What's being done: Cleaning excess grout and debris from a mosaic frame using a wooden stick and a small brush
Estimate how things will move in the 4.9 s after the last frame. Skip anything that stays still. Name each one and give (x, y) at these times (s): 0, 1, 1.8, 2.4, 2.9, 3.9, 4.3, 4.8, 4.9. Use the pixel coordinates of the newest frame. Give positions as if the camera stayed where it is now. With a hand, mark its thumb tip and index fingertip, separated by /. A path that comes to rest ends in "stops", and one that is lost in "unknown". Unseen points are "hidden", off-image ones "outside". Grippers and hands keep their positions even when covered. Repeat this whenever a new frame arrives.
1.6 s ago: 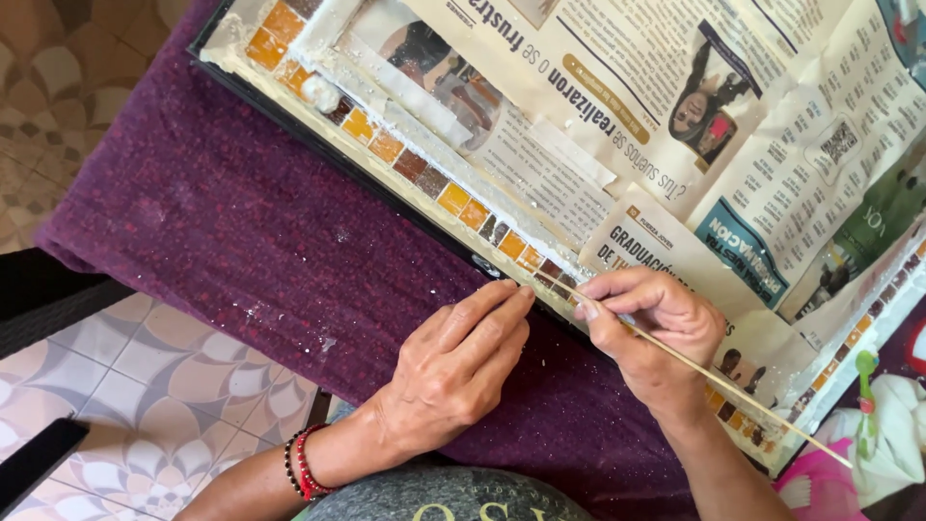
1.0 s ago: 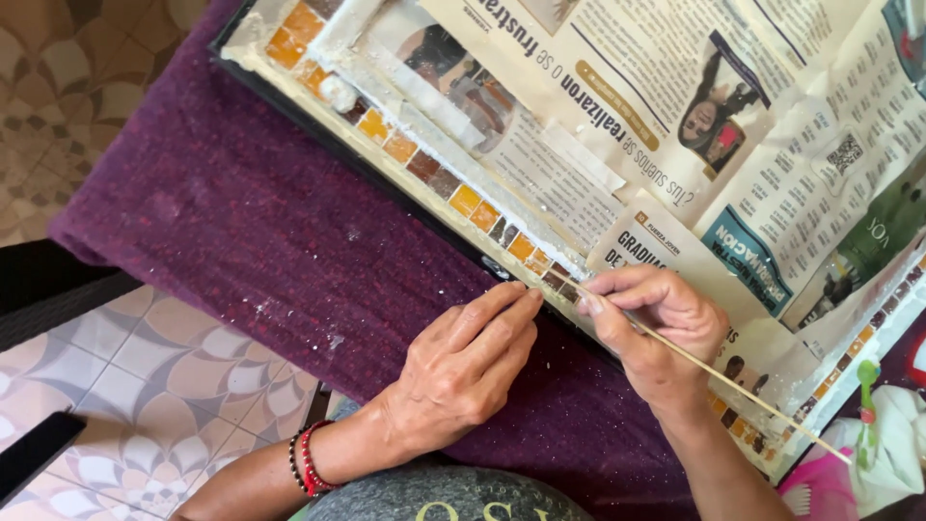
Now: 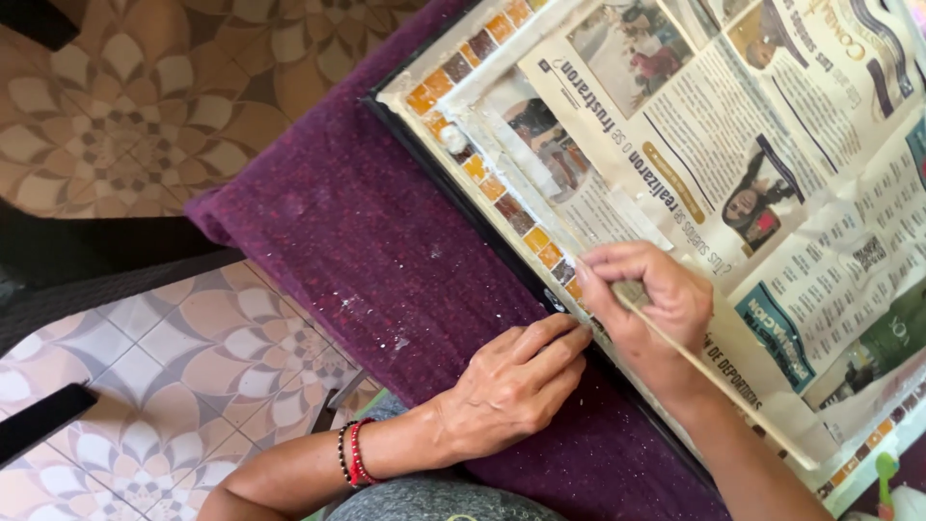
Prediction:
thin wooden stick: (697, 366) (652, 83) (659, 67) (658, 62) (663, 62) (676, 100) (672, 93) (686, 81) (683, 83)
left hand: (579, 366)/(575, 359) (560, 354)/(590, 328) (565, 343)/(584, 317) stops
right hand: (585, 268)/(590, 277) (521, 149)/(538, 136) (504, 163)/(525, 153) (502, 167)/(523, 158) (523, 151)/(530, 147) (527, 172)/(544, 164) (524, 168)/(547, 162) (536, 172)/(553, 166) (533, 173)/(547, 170)

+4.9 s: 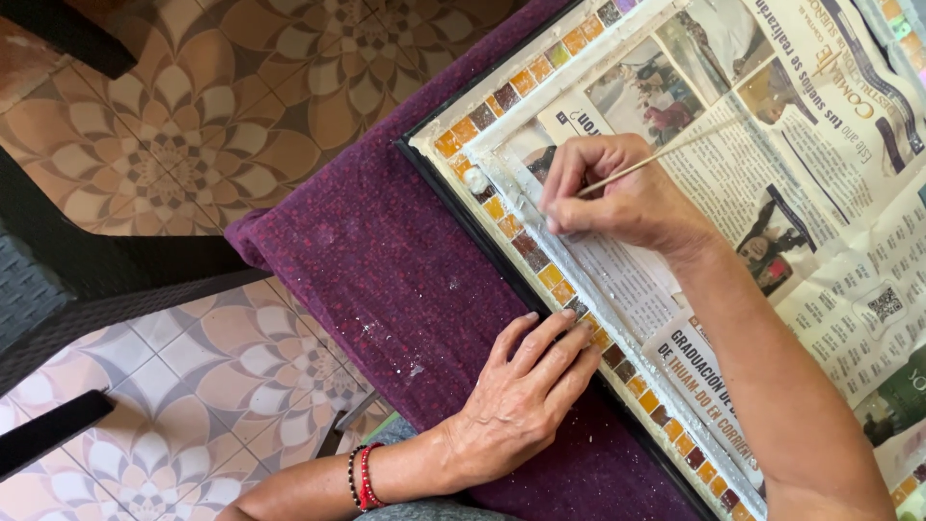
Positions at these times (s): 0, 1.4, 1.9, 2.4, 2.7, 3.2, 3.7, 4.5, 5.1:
thin wooden stick: (692, 139) (691, 139) (685, 136) (681, 139) (690, 137) (691, 131) (704, 185) outside outside
left hand: (577, 377)/(597, 351) (575, 376)/(597, 351) (577, 379)/(597, 352) (578, 376)/(597, 349) (577, 377)/(597, 351) (577, 378)/(598, 349) (562, 380)/(593, 339) (590, 333)/(530, 256) (627, 381)/(559, 313)
right hand: (549, 214)/(562, 212) (539, 216)/(547, 217) (532, 211)/(548, 204) (541, 225)/(559, 214) (542, 215)/(558, 208) (559, 222)/(570, 219) (588, 214)/(601, 216) outside outside

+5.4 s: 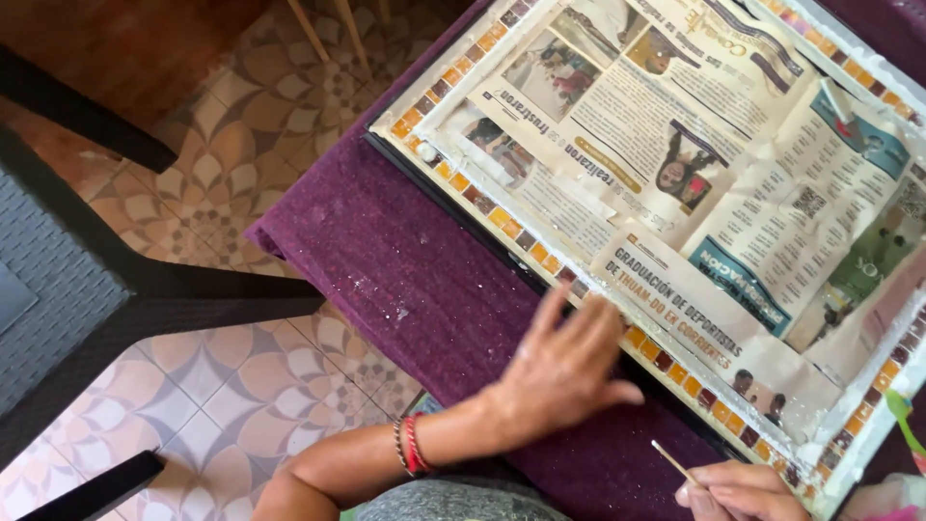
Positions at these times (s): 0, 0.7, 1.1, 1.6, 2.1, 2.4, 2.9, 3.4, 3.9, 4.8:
thin wooden stick: (687, 476) outside outside outside outside (686, 477) (691, 488) (681, 475) (673, 462) outside
mosaic frame covered with newspaper: (686, 151) (686, 151) (686, 151) (686, 151) (686, 151) (686, 151) (686, 151) (639, 172) (661, 170) (658, 191)
left hand: (651, 398)/(617, 328) (655, 396)/(615, 308) (661, 383)/(592, 293) (639, 382)/(613, 293) (633, 294)/(641, 245) (760, 146)/(770, 136) (812, 32)/(799, 19) (871, 38)/outside (844, 35)/(804, 23) (588, 48)/(524, 86)
right hand: (693, 486)/(724, 496) outside outside (715, 490)/(725, 498) outside/(742, 496) (676, 435)/(631, 392) (652, 451)/(629, 409) unknown

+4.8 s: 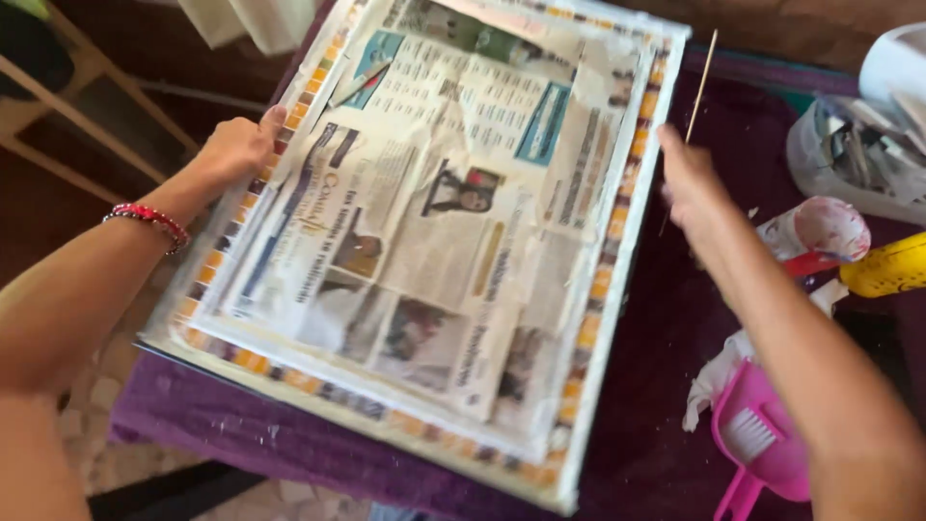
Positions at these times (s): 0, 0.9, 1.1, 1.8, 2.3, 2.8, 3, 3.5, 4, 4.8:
thin wooden stick: (689, 133) (686, 178) (646, 387) (622, 454) (690, 408) (749, 59) (729, 50) (720, 50) (728, 55) hidden
mosaic frame covered with newspaper: (441, 195) (456, 199) (451, 197) (448, 208) (451, 195) (442, 204) (440, 202) (439, 202) (437, 208) (432, 232)
left hand: (290, 107)/(271, 158) (295, 114)/(275, 156) (293, 111)/(273, 152) (291, 111)/(275, 152) (288, 108)/(262, 144) (286, 110)/(270, 152) (282, 105)/(264, 159) (275, 107)/(250, 170) (270, 113)/(248, 169) (262, 118)/(252, 140)
right hand: (651, 124)/(650, 152) (671, 199)/(664, 256) (619, 394)/(622, 434) (601, 478)/(616, 462) (681, 440)/(657, 460) (709, 74)/(692, 87) (699, 48)/(682, 55) (704, 34)/(683, 49) (714, 47)/(685, 52) (728, 44)/(710, 53)

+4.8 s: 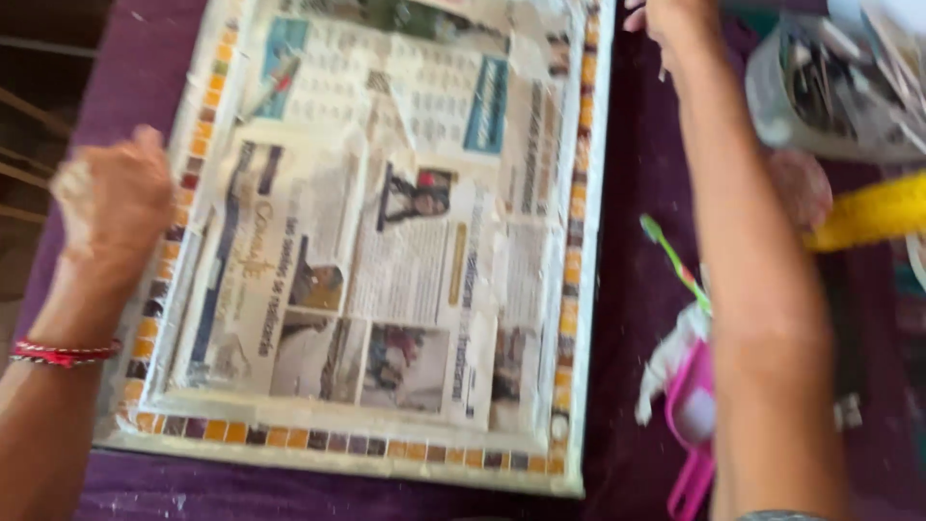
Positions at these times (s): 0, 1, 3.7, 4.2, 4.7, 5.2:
pink dustpan: (694, 412) (694, 412) (406, 344) (416, 346) (406, 355) (408, 361)
small pink brush with white bristles: (697, 415) hidden (472, 398) (418, 411) (394, 409) (440, 411)
left hand: (144, 144)/(140, 171) outside (407, 277)/(417, 271) (391, 304)/(405, 245) (396, 317)/(407, 259) (403, 302)/(413, 265)
right hand: outside (725, 450)/(703, 416) (456, 425)/(481, 391) (384, 436)/(404, 424) (362, 430)/(374, 426) (408, 433)/(417, 427)

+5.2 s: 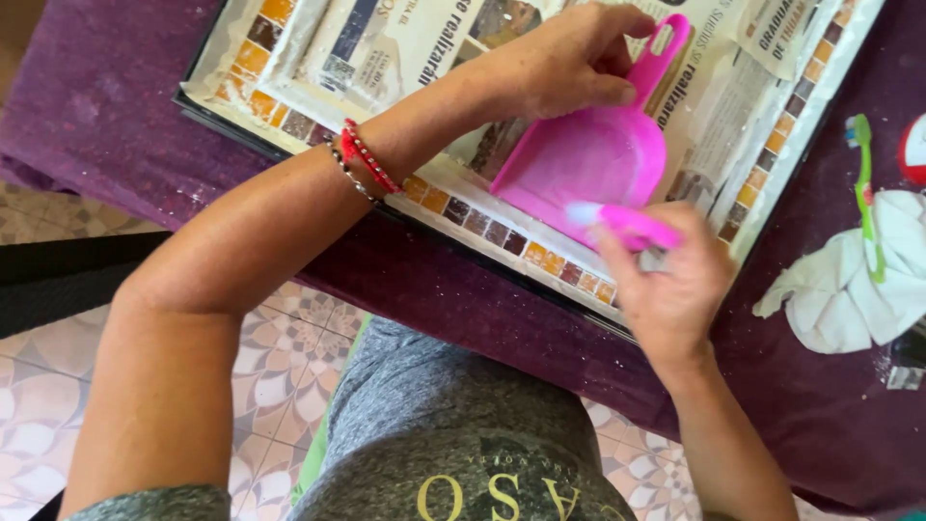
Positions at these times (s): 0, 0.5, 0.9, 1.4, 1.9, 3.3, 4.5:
pink dustpan: (586, 162) (585, 171) (609, 178) (616, 190) (617, 159) (620, 149) (620, 149)
small pink brush with white bristles: (619, 223) (636, 233) (638, 271) (646, 286) (688, 200) (727, 167) (727, 167)
white cloth: (854, 284) (854, 284) (854, 284) (854, 284) (854, 284) (816, 310) (790, 287)
left hand: (628, 82)/(658, 40) (626, 94)/(655, 59) (641, 107)/(669, 97) (652, 120)/(698, 98) (660, 94)/(689, 77) (557, 291)/(566, 272) (541, 288)/(551, 266)
right hand: (592, 229)/(622, 220) (618, 247)/(650, 234) (635, 281)/(665, 265) (646, 291)/(683, 280) (736, 260)/(784, 231) (682, 332)/(680, 328) (660, 334)/(652, 308)

